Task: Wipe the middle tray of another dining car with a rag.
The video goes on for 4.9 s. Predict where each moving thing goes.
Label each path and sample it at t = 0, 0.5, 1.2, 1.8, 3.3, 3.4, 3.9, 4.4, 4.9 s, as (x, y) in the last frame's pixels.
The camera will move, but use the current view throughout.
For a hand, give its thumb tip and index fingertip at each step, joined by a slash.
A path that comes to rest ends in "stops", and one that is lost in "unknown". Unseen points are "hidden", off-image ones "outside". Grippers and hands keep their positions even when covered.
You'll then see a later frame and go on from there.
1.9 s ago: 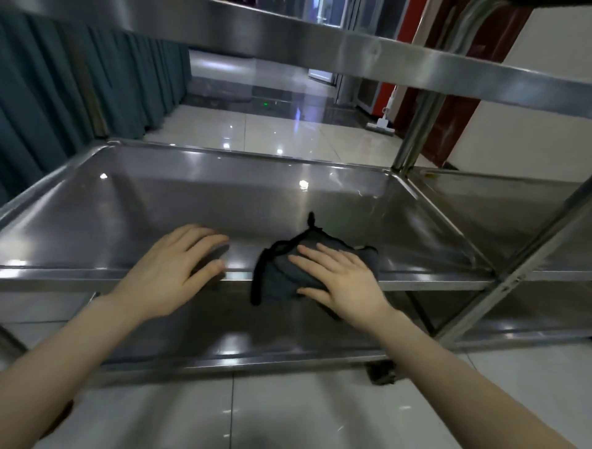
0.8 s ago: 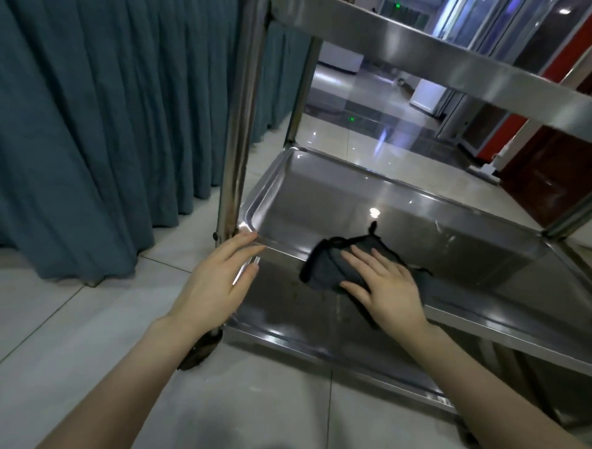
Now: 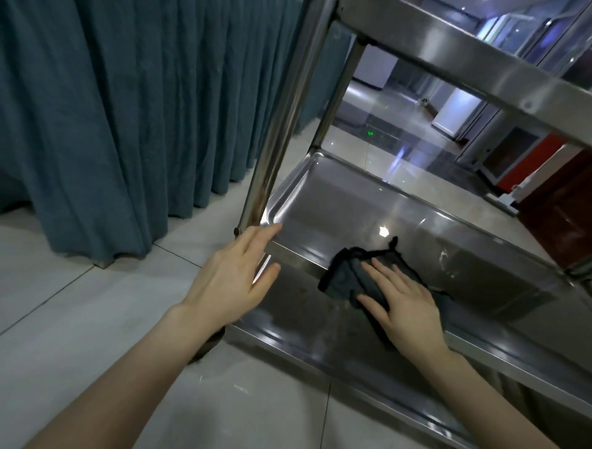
dark grey rag: (381, 285) (308, 200) (327, 221) (335, 234) (292, 329) (289, 348) (279, 321) (265, 283) (314, 293)
left hand: (277, 262)/(280, 225) (279, 263)/(285, 225) (304, 273)/(284, 249) (315, 276)/(307, 258) (252, 349)/(250, 334) (248, 349)/(245, 335) (246, 347)/(242, 334) (250, 346)/(244, 325) (284, 348)/(281, 334)
right hand: (360, 297)/(365, 265) (287, 191)/(294, 175) (313, 221)/(307, 200) (326, 235)/(317, 211) (280, 333)/(278, 310) (283, 357)/(277, 331) (266, 329)/(264, 305) (252, 286)/(258, 268) (305, 292)/(310, 278)

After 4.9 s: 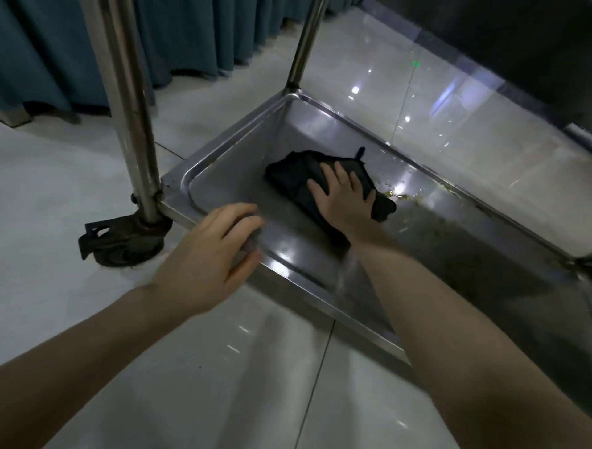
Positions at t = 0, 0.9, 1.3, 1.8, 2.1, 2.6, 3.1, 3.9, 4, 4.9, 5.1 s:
dark grey rag: (326, 187) (364, 288) (403, 250) (433, 345) (436, 260) (467, 296) (511, 366) (548, 349) (540, 320) (587, 386) outside
left hand: (258, 250)/(257, 229) (338, 259)/(336, 229) (356, 265)/(350, 229) (369, 287)/(353, 242) (397, 312)/(379, 272) (430, 339)/(424, 294) (471, 347)/(469, 308) (516, 373)/(499, 338) (510, 373)/(491, 339) (520, 380)/(496, 341) (522, 378)/(498, 342)
right hand: (310, 181)/(322, 165) (348, 299)/(347, 261) (392, 243)/(403, 225) (431, 361)/(422, 317) (429, 253)/(437, 237) (457, 290)/(466, 267) (502, 367)/(501, 332) (538, 340)/(545, 320) (534, 312)/(541, 300) (578, 383)/(589, 362) outside

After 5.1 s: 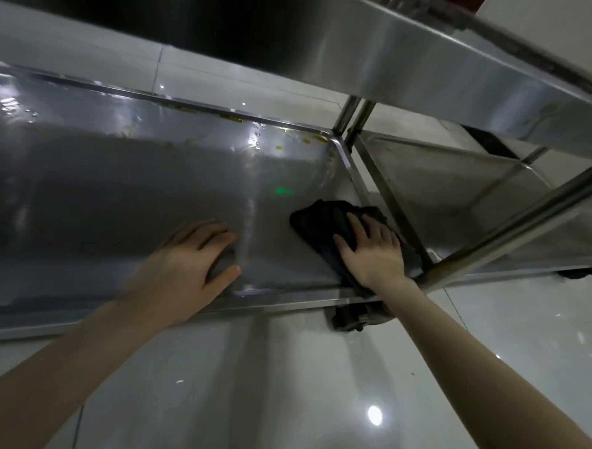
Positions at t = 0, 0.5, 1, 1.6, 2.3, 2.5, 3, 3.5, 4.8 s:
dark grey rag: (352, 239) (240, 191) (145, 182) (170, 179) (140, 197) outside (39, 190) outside outside
left hand: (236, 267)/(231, 242) (152, 255)/(145, 220) (12, 247)/(10, 209) outside outside outside outside outside outside
right hand: (339, 232)/(352, 212) (225, 191)/(236, 169) (115, 180)/(142, 156) (137, 171)/(178, 158) (101, 194)/(151, 178) outside outside/(55, 165) outside outside

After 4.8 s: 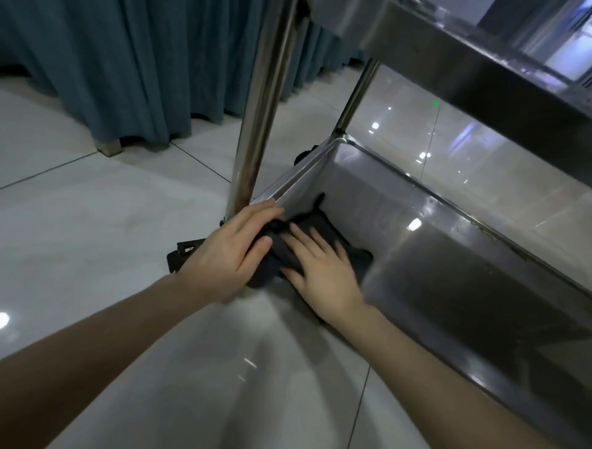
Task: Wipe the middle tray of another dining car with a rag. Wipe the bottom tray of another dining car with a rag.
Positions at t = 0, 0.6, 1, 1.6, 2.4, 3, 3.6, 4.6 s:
dark grey rag: (305, 250) (324, 271) (418, 335) (441, 353) (575, 448) outside outside hidden
left hand: (268, 235)/(281, 207) (275, 250)/(282, 226) (325, 283)/(326, 261) (389, 323)/(387, 290) (512, 412)/(507, 376) (549, 424)/(546, 390) (510, 419)/(495, 376) unknown
right hand: (282, 264)/(283, 228) (306, 288)/(307, 246) (410, 364)/(407, 320) (433, 386)/(430, 338) outside/(564, 429) outside/(569, 434) outside unknown

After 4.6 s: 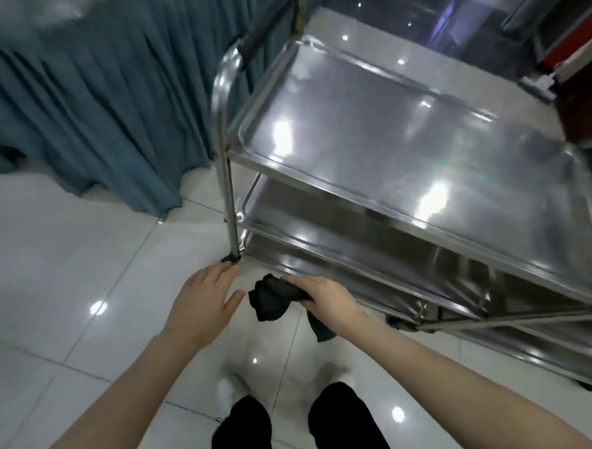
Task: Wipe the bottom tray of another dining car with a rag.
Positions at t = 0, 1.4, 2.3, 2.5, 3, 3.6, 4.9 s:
dark grey rag: (285, 298) outside outside outside outside (558, 44) (462, 102)
left hand: (242, 289)/(237, 268) outside outside outside outside (576, 4)/outside (494, 112)/(493, 126)
right hand: (298, 295)/(281, 276) outside outside outside outside (557, 42)/(571, 45) (460, 99)/(464, 110)

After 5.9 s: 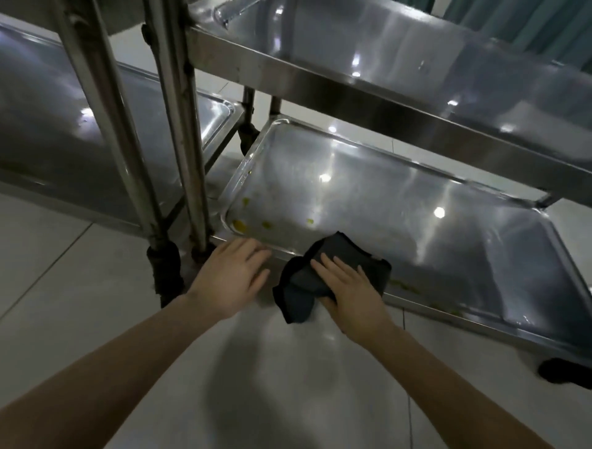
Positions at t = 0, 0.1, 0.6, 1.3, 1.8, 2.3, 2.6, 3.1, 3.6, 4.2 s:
dark grey rag: (328, 273) (328, 272) (315, 221) (267, 210) (279, 170) (278, 172) (257, 189) (263, 172) (322, 188) (347, 209)
left hand: (265, 270)/(264, 261) (263, 268)/(262, 259) (239, 259)/(241, 245) (225, 252)/(230, 242) (224, 260)/(232, 243) (225, 262)/(234, 243) (224, 263)/(232, 245) (225, 264)/(231, 246) (247, 268)/(255, 246) (285, 232)/(286, 200)
right hand: (319, 290)/(314, 257) (315, 283)/(312, 250) (285, 207)/(303, 190) (240, 207)/(247, 188) (256, 157)/(263, 148) (250, 163)/(255, 147) (226, 194)/(225, 177) (233, 173)/(232, 160) (303, 178)/(310, 165) (328, 200)/(334, 185)

